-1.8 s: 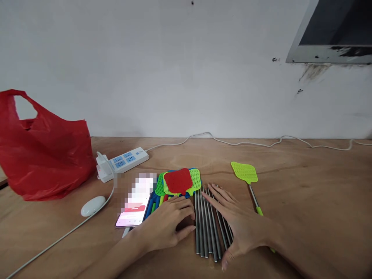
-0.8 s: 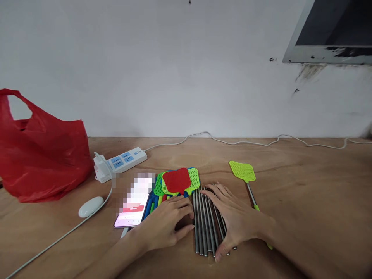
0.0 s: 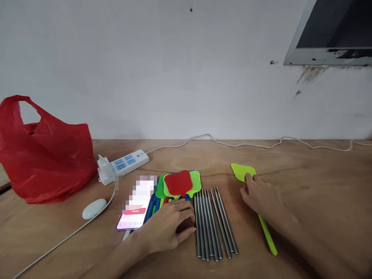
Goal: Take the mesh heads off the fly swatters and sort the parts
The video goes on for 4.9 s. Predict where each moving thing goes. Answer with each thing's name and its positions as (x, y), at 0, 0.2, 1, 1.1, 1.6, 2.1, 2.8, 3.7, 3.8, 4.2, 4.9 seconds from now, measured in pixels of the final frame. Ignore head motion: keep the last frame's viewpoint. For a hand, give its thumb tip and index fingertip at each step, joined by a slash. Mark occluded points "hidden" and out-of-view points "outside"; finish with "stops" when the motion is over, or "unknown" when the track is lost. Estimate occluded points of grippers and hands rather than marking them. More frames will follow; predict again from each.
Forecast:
lime green mesh swatter head: (244, 172) (244, 172) (230, 171) (224, 168) (228, 162) (243, 169) (234, 174) (243, 187) stops
lime green swatter handle: (268, 235) (268, 236) (250, 235) (253, 236) (252, 239) (200, 217) (183, 203) (189, 212) stops
telescopic metal rod: hidden hidden (238, 194) (236, 194) (237, 192) (222, 191) (206, 190) (209, 204) (208, 204) (209, 205) (208, 207)
left hand: (194, 230)/(193, 230) (193, 230)/(194, 230) (195, 233)/(200, 226) (195, 230)/(199, 227) (194, 219)/(195, 223) (196, 213)/(191, 227) (189, 204)/(190, 204) (193, 214)/(191, 213) (193, 214)/(191, 214) (192, 215)/(191, 216) (192, 216)/(190, 218)
right hand: (248, 187)/(247, 186) (248, 189)/(246, 187) (237, 196)/(234, 190) (234, 195)/(233, 189) (234, 181)/(236, 182) (229, 185)/(227, 186) (248, 178)/(253, 164) (221, 199)/(216, 202) (222, 199)/(216, 201) (221, 199)/(215, 201) (222, 203)/(216, 204)

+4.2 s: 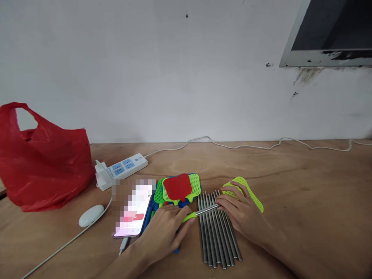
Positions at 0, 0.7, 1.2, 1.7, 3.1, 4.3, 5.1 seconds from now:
lime green mesh swatter head: (243, 193) (242, 193) (242, 195) (248, 198) (246, 203) (245, 170) (216, 168)
lime green swatter handle: (188, 217) (187, 221) (190, 218) hidden (185, 227) (169, 221) (171, 232)
telescopic metal rod: (208, 209) (208, 212) (207, 212) (207, 214) (207, 222) (232, 232) (243, 229)
left hand: (191, 220)/(190, 221) (191, 221)/(189, 223) (192, 221)/(187, 226) (190, 223)/(184, 226) (188, 230)/(184, 235) (173, 216)/(173, 198) (180, 207)/(178, 199)
right hand: (221, 203)/(214, 205) (222, 207)/(215, 208) (222, 207)/(218, 213) (225, 210)/(225, 220) (213, 224)/(209, 218) (250, 212)/(232, 211) (243, 210)/(225, 208)

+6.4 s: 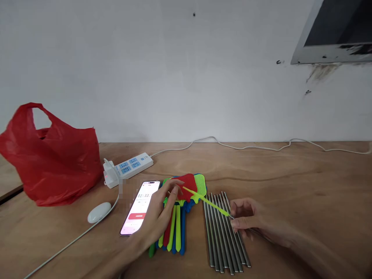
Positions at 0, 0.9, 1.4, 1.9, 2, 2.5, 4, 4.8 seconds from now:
lime green mesh swatter head: (206, 201) (202, 211) (202, 216) (181, 188) (190, 198) (203, 199) (194, 190) (194, 189)
telescopic metal rod: (244, 226) (266, 251) (266, 249) (263, 234) (265, 232) (260, 232) (256, 221) (241, 225)
left hand: (177, 189)/(184, 185) (187, 210)/(197, 202) (188, 207)/(195, 209) (182, 187)/(182, 196) (187, 194)/(187, 202) (191, 198)/(192, 189) (193, 208)/(197, 195) (197, 227)/(206, 222)
right hand: (229, 224)/(234, 220) (227, 222)/(234, 242) (229, 229)/(238, 247) (227, 216)/(234, 231) (230, 204)/(229, 218) (235, 199)/(221, 208) (242, 183)/(234, 194) (235, 197)/(244, 207)

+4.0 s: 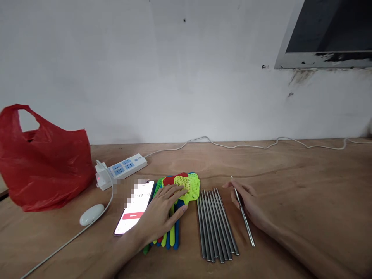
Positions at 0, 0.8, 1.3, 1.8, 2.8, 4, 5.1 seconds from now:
lime green swatter handle: (172, 232) hidden hidden hidden hidden (172, 226) (179, 236)
telescopic metal rod: (243, 212) (230, 217) stops
telescopic metal rod: (201, 225) (201, 225) (199, 230) (192, 235) (189, 221) (233, 215) (236, 214)
left hand: (186, 205)/(190, 192) (190, 222)/(198, 217) (200, 246)/(210, 244) (198, 236)/(195, 241) (183, 239)/(179, 243) (184, 209)/(175, 202) (191, 222)/(183, 222)
right hand: (231, 179)/(225, 190) (226, 193)/(234, 201) (235, 188)/(254, 203) (230, 191)/(247, 203) (233, 195)/(248, 204) (231, 180)/(232, 191) (232, 181)/(233, 191)

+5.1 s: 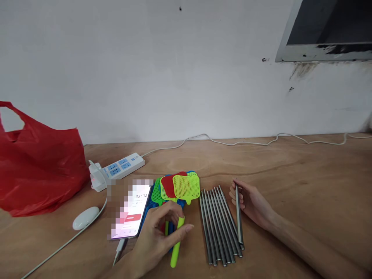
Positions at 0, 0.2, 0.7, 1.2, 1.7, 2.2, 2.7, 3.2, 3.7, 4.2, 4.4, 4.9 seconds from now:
lime green mesh swatter head: (186, 186) (186, 186) (186, 186) (186, 186) (186, 186) (186, 186) (186, 186) (186, 186) (190, 204) (193, 210) (193, 206) (189, 199)
lime green swatter handle: (177, 242) (180, 239) (184, 219) (193, 222) (184, 222) (185, 223) (185, 223) (202, 235) (278, 244) (277, 245) (276, 246) (284, 257)
telescopic metal rod: (238, 215) (238, 214) (217, 196) (216, 198) (218, 196) (219, 197) (218, 204) (224, 196) (237, 198) (235, 200) (235, 201) (232, 232)
left hand: (190, 224)/(182, 225) (193, 226)/(189, 220) (192, 221)/(192, 217) (194, 224)/(199, 221) (190, 219)/(195, 220) (191, 222)/(194, 223) (191, 224)/(196, 222) (193, 226)/(198, 216) (186, 216)/(190, 199) (193, 232)/(191, 200) (195, 228)/(189, 198) (192, 217)/(183, 193)
right hand: (232, 179)/(233, 190) (232, 179)/(233, 190) (233, 179)/(230, 184) (234, 180)/(229, 185) (237, 178)/(232, 184) (237, 178)/(233, 184) (226, 197)/(218, 199) (228, 189)/(222, 193) (226, 186)/(226, 196) (224, 187)/(224, 199) (223, 188)/(221, 198) (217, 225)/(217, 224)

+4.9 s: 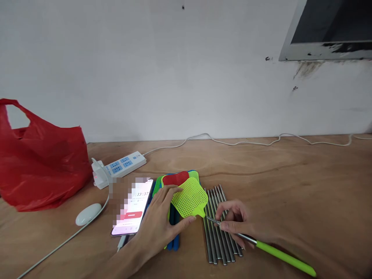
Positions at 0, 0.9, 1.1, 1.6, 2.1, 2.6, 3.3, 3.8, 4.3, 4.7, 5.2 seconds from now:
lime green mesh swatter head: (189, 198) (185, 193) (187, 192) (190, 194) (194, 183) (210, 166) (226, 160) (251, 176) (237, 178) (240, 184) (246, 183)
lime green swatter handle: (285, 258) (280, 257) (278, 256) (280, 255) (279, 251) (277, 245) (240, 247) (189, 225) (181, 216) (186, 226) (178, 226)
telescopic metal rod: (232, 231) (231, 224) (231, 222) (234, 224) (235, 214) (239, 199) (233, 200) (215, 204) (205, 198) (206, 215) (206, 213)
left hand: (193, 215)/(184, 191) (176, 193)/(178, 182) (178, 193)/(179, 179) (183, 202)/(181, 179) (178, 200)/(174, 174) (184, 207)/(189, 209) (187, 211)/(191, 212) (197, 227)/(197, 228) (191, 212)/(186, 225) (188, 227)/(186, 236) (186, 226)/(181, 233)
right hand: (217, 224)/(217, 223) (215, 221)/(220, 216) (215, 220)/(221, 213) (216, 218)/(223, 214) (220, 203)/(224, 206) (228, 184)/(231, 192) (230, 184)/(227, 188) (226, 198)/(218, 193) (246, 170)/(247, 154) (219, 210)/(221, 210) (229, 204)/(230, 213)

